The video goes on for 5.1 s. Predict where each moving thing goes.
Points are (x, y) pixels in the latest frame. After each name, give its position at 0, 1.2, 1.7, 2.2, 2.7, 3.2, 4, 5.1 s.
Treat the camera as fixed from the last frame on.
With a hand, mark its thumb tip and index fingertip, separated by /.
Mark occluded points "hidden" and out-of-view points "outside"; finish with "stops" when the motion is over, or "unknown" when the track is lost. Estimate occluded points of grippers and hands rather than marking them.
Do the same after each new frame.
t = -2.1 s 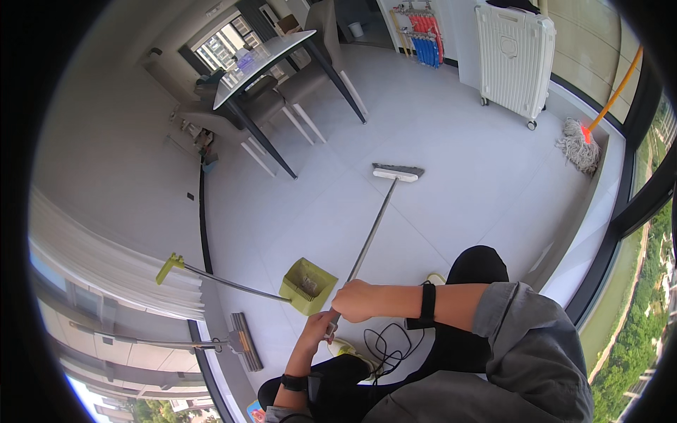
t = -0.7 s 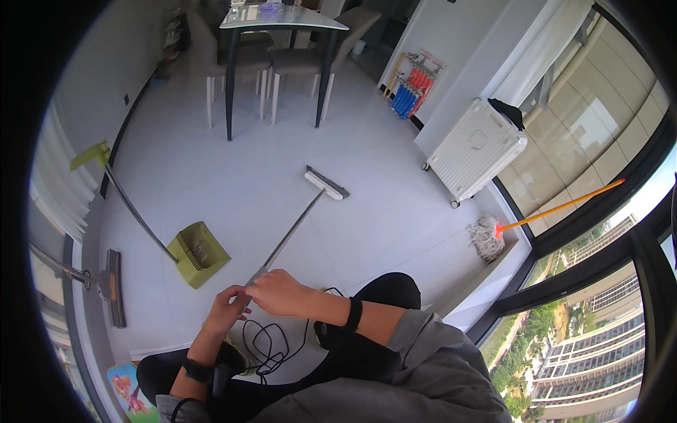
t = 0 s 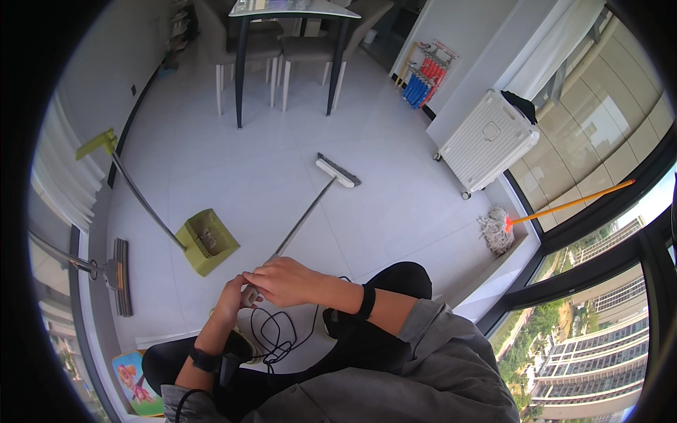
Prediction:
broom with white head and gray grip: (304, 218) (302, 218) (302, 218) (302, 216) (281, 238) (336, 183) stops
green long-handled dustpan: (206, 241) (206, 241) (206, 241) (206, 241) (206, 241) (206, 241) (205, 242) (234, 282)
left hand: (244, 276)/(259, 283) (252, 282)/(259, 283) (252, 282)/(259, 283) (251, 280)/(260, 284) (259, 299)/(238, 269) (142, 215)/(134, 210) (138, 187)/(125, 185) (187, 267)/(189, 272)
right hand: (266, 292)/(250, 277) (260, 309)/(240, 287) (259, 306)/(239, 288) (267, 295)/(245, 276) (289, 241)/(292, 229) (335, 161)/(347, 184) (347, 159)/(348, 186) (353, 166)/(351, 170)

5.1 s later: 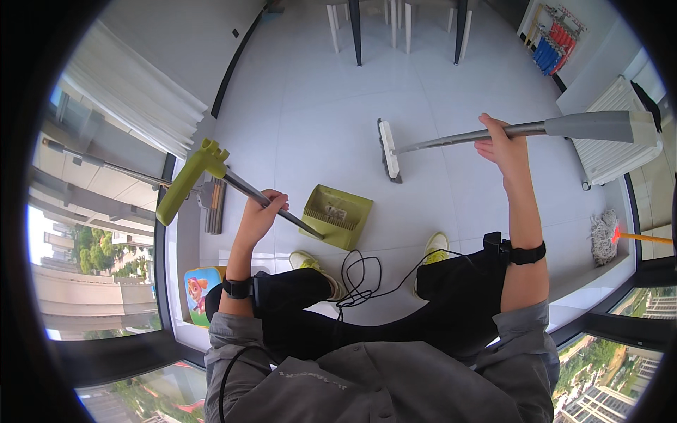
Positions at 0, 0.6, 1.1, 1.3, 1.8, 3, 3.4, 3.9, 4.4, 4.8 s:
broom with white head and gray grip: (471, 136) (446, 124) (429, 155) (426, 156) (419, 158) (415, 170) (413, 171) (414, 173) (415, 176) (462, 137)
green long-handled dustpan: (334, 217) (299, 225) (293, 225) (291, 225) (273, 228) (270, 228) (270, 228) (272, 228) (290, 220) (282, 227)
left hand: (285, 194)/(287, 199) (274, 175)/(267, 164) (196, 181)/(182, 146) (210, 179)/(196, 149) (152, 212)/(169, 159) (157, 211)/(189, 180) (171, 223)/(185, 176) (168, 225)/(187, 177) (168, 228)/(178, 176) (182, 219)/(183, 177)
right hand: (492, 122)/(488, 127) (498, 119)/(486, 123) (438, 150)/(442, 158) (436, 154)/(439, 159) (428, 161)/(433, 161) (420, 184)/(422, 176) (419, 185)/(420, 176) unknown

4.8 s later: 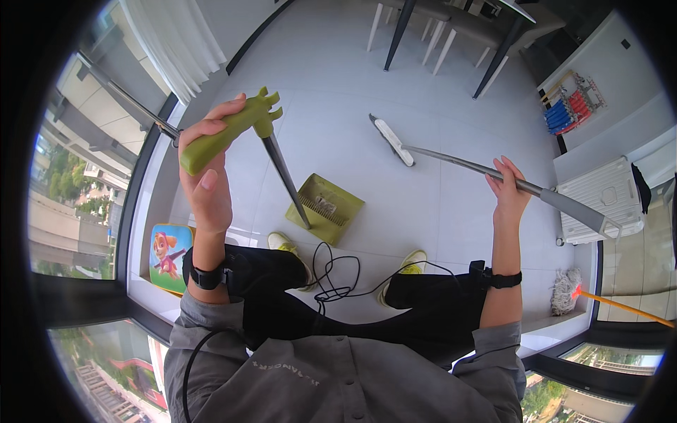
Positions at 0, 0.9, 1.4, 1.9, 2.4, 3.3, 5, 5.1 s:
broom with white head and gray grip: (476, 167) (430, 193) (479, 165) (487, 176) (475, 188) (442, 194) (377, 196) (379, 195)
green long-handled dustpan: (324, 209) (336, 209) (329, 209) (297, 206) (282, 202) (278, 201) stops
left hand: (213, 172)/(221, 122) (200, 147)/(220, 98) (276, 130)/(280, 112) (212, 113)/(219, 104) (190, 98)/(193, 111) (213, 95)/(211, 112) stops
right hand: (504, 164)/(501, 158) (438, 189)/(434, 192) (541, 166)/(526, 165) (498, 163)/(496, 169) (495, 184)/(506, 163) (446, 216)/(473, 217) (570, 308)/(563, 305) (562, 318)/(557, 313)

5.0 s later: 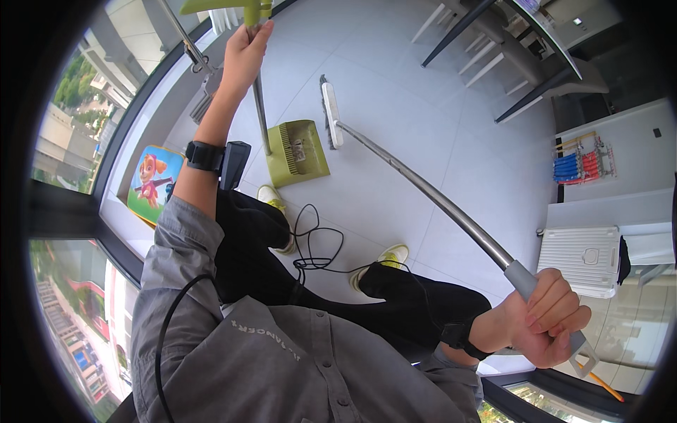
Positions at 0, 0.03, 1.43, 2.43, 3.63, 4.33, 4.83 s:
broom with white head and gray grip: (418, 181) (421, 180) (413, 171) (449, 200) (436, 168) (448, 180) (450, 177)
green long-handled dustpan: (295, 152) (297, 152) (289, 147) (296, 150) (306, 153) (309, 152) (311, 150)
right hand: (563, 331)/(554, 329) (555, 338)/(549, 334) (458, 248)/(478, 253) (550, 285)/(552, 285) (550, 218)/(545, 224) (564, 231)/(559, 238) (557, 225)/(552, 231)

